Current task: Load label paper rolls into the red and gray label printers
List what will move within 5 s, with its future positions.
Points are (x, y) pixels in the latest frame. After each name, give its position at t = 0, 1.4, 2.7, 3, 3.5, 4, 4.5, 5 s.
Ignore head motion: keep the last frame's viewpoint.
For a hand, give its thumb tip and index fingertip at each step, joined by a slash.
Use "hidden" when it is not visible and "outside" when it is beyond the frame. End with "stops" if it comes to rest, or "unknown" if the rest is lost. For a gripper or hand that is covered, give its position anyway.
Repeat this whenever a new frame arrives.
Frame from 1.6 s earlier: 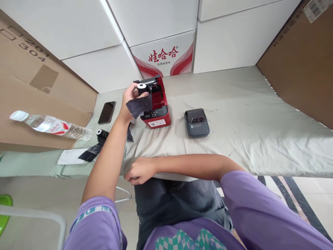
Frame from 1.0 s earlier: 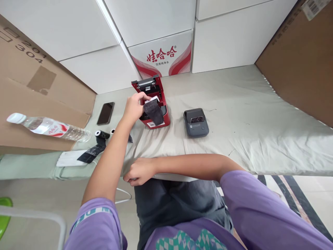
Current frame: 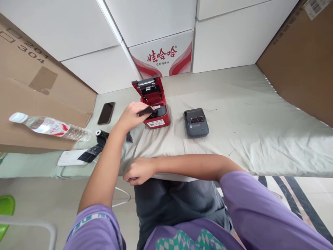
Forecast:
right hand: (131, 182)/(135, 182) (131, 180)/(135, 180) (205, 118)/(202, 123) (215, 104)/(214, 104) (213, 102)/(211, 104) (216, 107)/(217, 104) (204, 113)/(200, 111) (199, 120)/(194, 115)

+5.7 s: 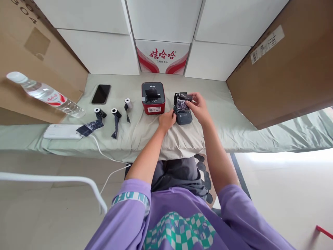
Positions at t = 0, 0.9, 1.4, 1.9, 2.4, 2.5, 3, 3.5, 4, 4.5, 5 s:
thin dark label roll: (185, 98) (143, 117) stops
white label roll with dark tail: (129, 103) (129, 103) (129, 103) (120, 102) (171, 122) (183, 117) (185, 106) (184, 107) (184, 108) hidden hidden
left hand: (173, 114)/(173, 112) (178, 127)/(176, 119) (179, 132)/(176, 122) (180, 132)/(176, 123) (178, 130)/(176, 126) (179, 131)/(177, 123) stops
right hand: (184, 101)/(188, 97) (146, 119)/(143, 116) (133, 111)/(131, 107) (123, 102)/(115, 99) (170, 120)/(169, 113) (182, 117)/(181, 111) (186, 109)/(180, 102) (184, 108)/(181, 107) (190, 101)/(185, 97) (188, 112)/(185, 107) (185, 109)/(186, 105)

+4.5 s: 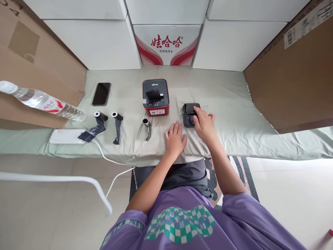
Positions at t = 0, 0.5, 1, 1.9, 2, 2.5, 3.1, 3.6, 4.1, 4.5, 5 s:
white label roll with wide dark tail: hidden hidden hidden hidden hidden (157, 97) (158, 95) (159, 93) (133, 102) (135, 109) (140, 116)
left hand: (184, 134)/(182, 124) (184, 134)/(181, 124) (184, 135)/(183, 126) (146, 102)/(141, 101) (146, 102)/(140, 104) (147, 104)/(141, 104) (150, 96)/(154, 95) (148, 95)/(156, 93) (130, 101)/(130, 96) (137, 108)/(133, 105) (122, 113)/(117, 111)
right hand: (195, 116)/(192, 108) (191, 112)/(193, 106) (218, 100)/(211, 100) (207, 89)/(202, 93) (207, 88)/(201, 93) (206, 88)/(201, 93) (205, 89)/(200, 93) stops

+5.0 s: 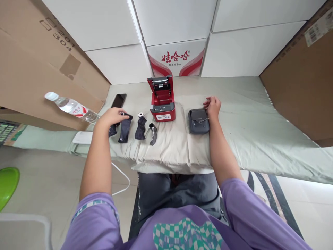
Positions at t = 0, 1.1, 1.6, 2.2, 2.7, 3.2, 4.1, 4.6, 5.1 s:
black label roll with dark tail: (125, 116) (162, 98) (164, 101) (165, 102) hidden hidden hidden hidden hidden
left hand: (132, 119)/(128, 116) (162, 102)/(164, 97) (162, 103)/(164, 100) (168, 82)/(169, 81) (167, 92)/(163, 94) (166, 111)/(165, 101) (161, 104)/(165, 99) (157, 105)/(165, 99) (133, 109)/(132, 101)

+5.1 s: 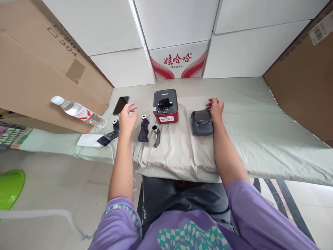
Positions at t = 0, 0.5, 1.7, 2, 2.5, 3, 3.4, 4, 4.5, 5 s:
white label roll with dark tail: hidden hidden hidden hidden (200, 117) (203, 116) (196, 111) (147, 122) (146, 120) (151, 123)
left hand: (136, 111)/(135, 104) (178, 125)/(180, 118) (185, 127)/(191, 119) (187, 125)/(194, 118) (192, 110)/(198, 105) (199, 117)/(199, 115) (193, 116)/(194, 109) (148, 125)/(147, 118) (149, 123)/(146, 117) (138, 115)/(136, 109)

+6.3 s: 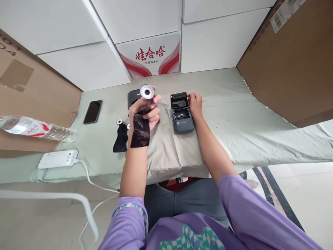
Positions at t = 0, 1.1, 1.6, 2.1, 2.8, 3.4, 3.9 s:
black label roll with printed tail: (147, 94) (181, 109) (182, 114) (182, 115) hidden hidden hidden
left hand: (150, 98)/(153, 96) (177, 112)/(178, 105) (177, 114)/(180, 114) (170, 106)/(172, 103) (181, 118)/(180, 106) (180, 115)/(179, 104) (179, 111)/(183, 103)
right hand: (190, 92)/(187, 97) (186, 89)/(184, 97) (186, 88)/(185, 98) (185, 93)/(182, 102) (188, 118)/(185, 109) (184, 109)/(183, 107) (189, 93)/(190, 97)

